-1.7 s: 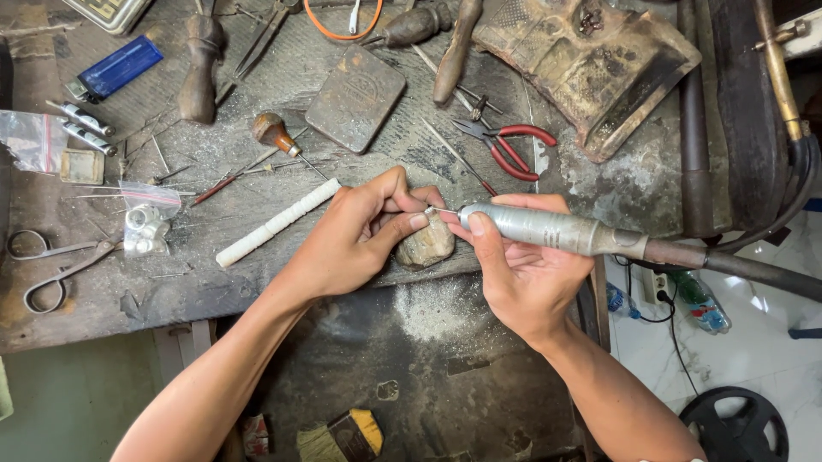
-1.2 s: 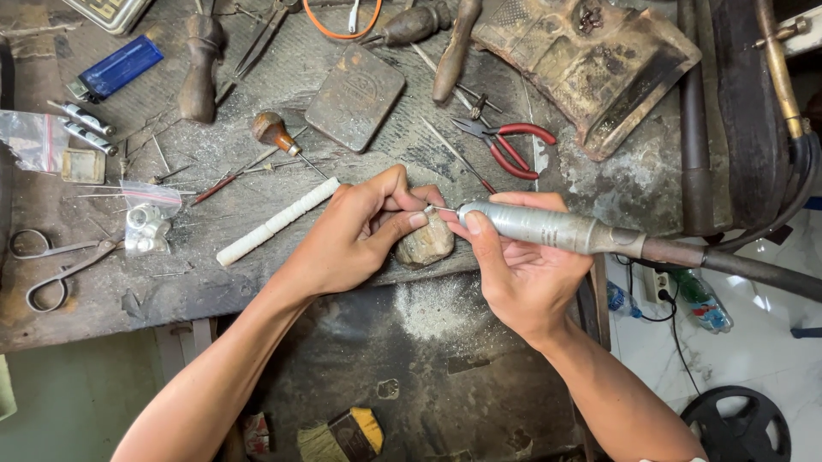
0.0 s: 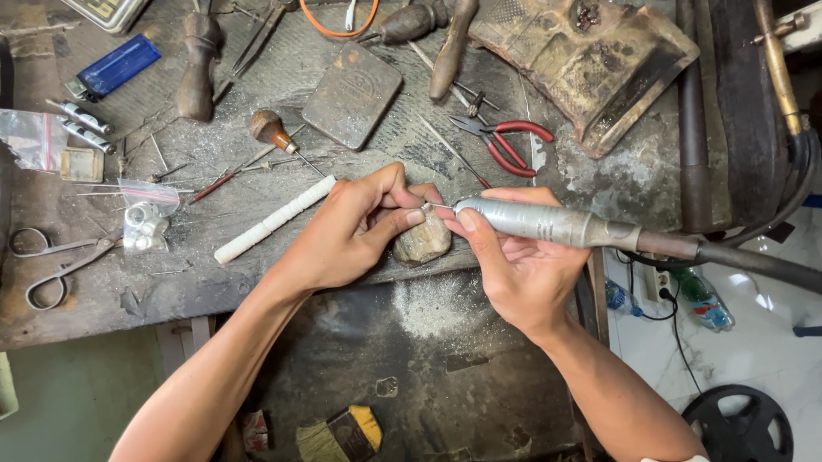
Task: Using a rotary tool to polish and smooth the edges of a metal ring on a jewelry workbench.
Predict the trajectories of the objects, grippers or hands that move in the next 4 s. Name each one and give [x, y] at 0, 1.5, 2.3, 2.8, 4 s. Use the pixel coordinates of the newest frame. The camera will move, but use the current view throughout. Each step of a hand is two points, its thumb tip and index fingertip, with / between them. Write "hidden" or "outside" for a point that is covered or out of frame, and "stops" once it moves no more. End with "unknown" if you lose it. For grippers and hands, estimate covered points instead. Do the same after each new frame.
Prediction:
silver rotary tool handpiece: [545, 223] [545, 226] [560, 234] [558, 230] [545, 233]
left hand: [420, 209]/[399, 218] [420, 209]/[401, 218] [416, 206]/[403, 212] [416, 205]/[401, 211] [412, 203]/[417, 207]
right hand: [462, 219]/[482, 202] [464, 222]/[483, 200] [518, 237]/[522, 201] [516, 228]/[519, 197] [495, 232]/[506, 204]

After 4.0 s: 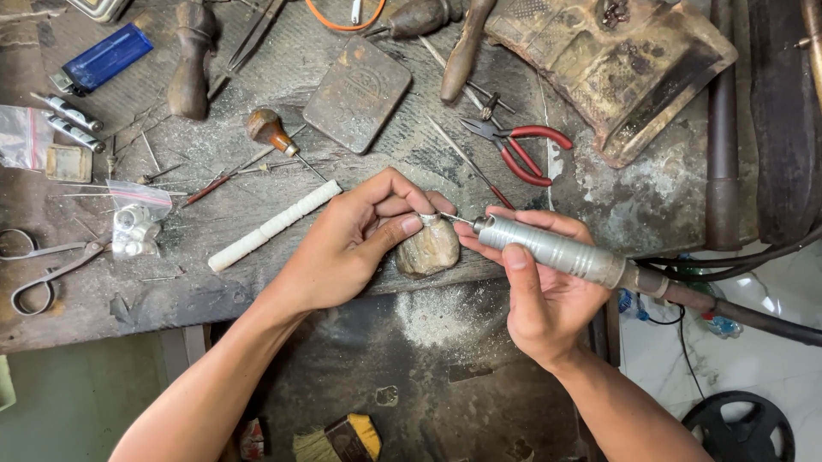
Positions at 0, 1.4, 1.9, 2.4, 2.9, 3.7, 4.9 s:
left hand: [418, 215]/[423, 220] [439, 242]/[436, 212] [443, 230]/[429, 220] [425, 221]/[435, 221] [414, 205]/[430, 209] [432, 229]/[441, 206] [432, 230]/[440, 191]

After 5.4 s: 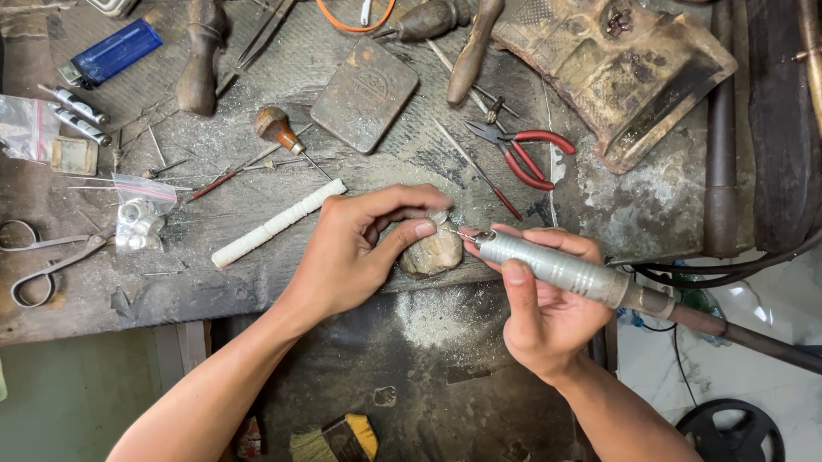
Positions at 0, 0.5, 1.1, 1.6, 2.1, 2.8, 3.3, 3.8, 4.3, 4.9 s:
left hand: [432, 223]/[448, 203] [431, 229]/[422, 234] [428, 226]/[428, 211] [428, 226]/[425, 209] [427, 226]/[423, 209] [427, 228]/[417, 207] [428, 229]/[418, 205] [428, 228]/[420, 204] [429, 229]/[426, 200] [431, 233]/[433, 226]

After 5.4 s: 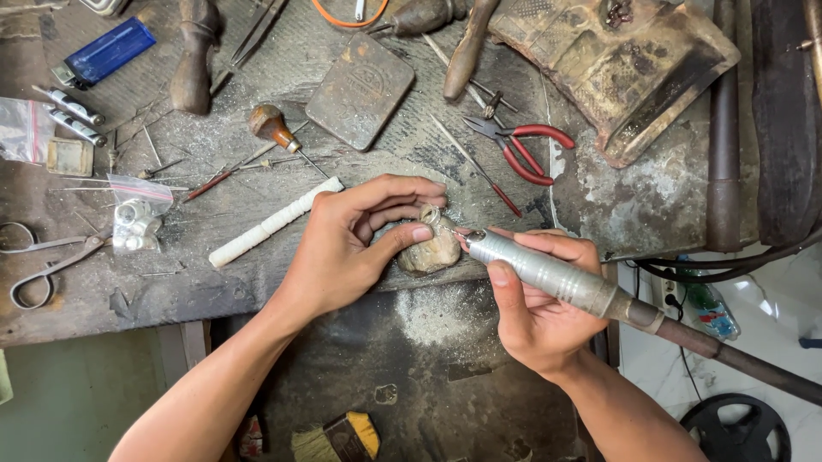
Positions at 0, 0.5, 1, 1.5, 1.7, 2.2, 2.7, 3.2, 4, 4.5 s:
silver rotary tool handpiece: [554, 277] [549, 281] [535, 300] [539, 297] [540, 297] [594, 277] [573, 264] [551, 281] stops
left hand: [431, 231]/[438, 190] [431, 229]/[423, 234] [423, 225]/[414, 235] [425, 226]/[412, 234] [425, 226]/[412, 234] [422, 224]/[409, 240] [428, 228]/[412, 237] [426, 227]/[407, 236] [412, 224]/[408, 235] [412, 225]/[408, 236]
right hand: [495, 267]/[525, 239] [488, 266]/[517, 243] [461, 268]/[494, 244] [463, 266]/[492, 242] [461, 266]/[492, 241] [527, 266]/[551, 230] [513, 259]/[535, 233] [486, 263]/[514, 238] [469, 261]/[497, 228] [464, 260]/[490, 229]

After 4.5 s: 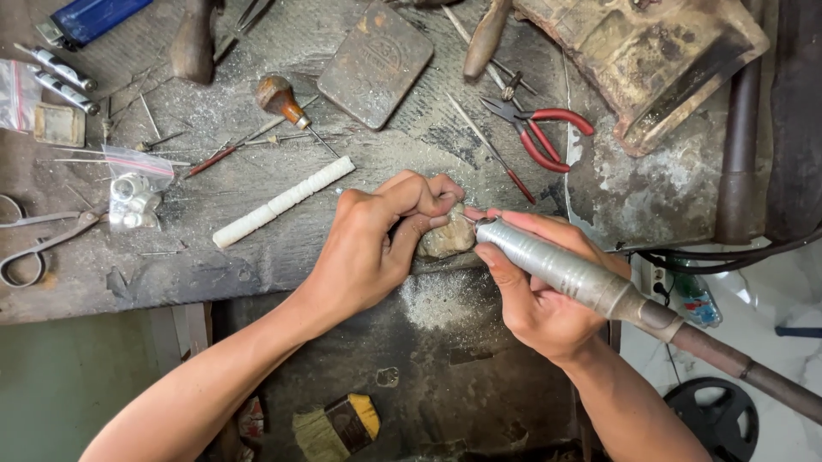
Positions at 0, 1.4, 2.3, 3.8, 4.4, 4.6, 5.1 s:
silver ring: [456, 209] [455, 207] [451, 207] [449, 205] [457, 225] stops
silver rotary tool handpiece: [565, 272] [564, 278] [567, 284] [574, 282] [576, 293] stops
left hand: [428, 210]/[425, 221] [443, 210]/[431, 220] [444, 215]/[427, 218] [451, 225]/[457, 190] [449, 240]/[455, 220] [449, 241]/[455, 220] [455, 247]/[454, 218]
right hand: [482, 247]/[510, 216] [489, 255]/[511, 226] [490, 260]/[514, 228] [504, 263]/[524, 228] [516, 281]/[536, 240] stops

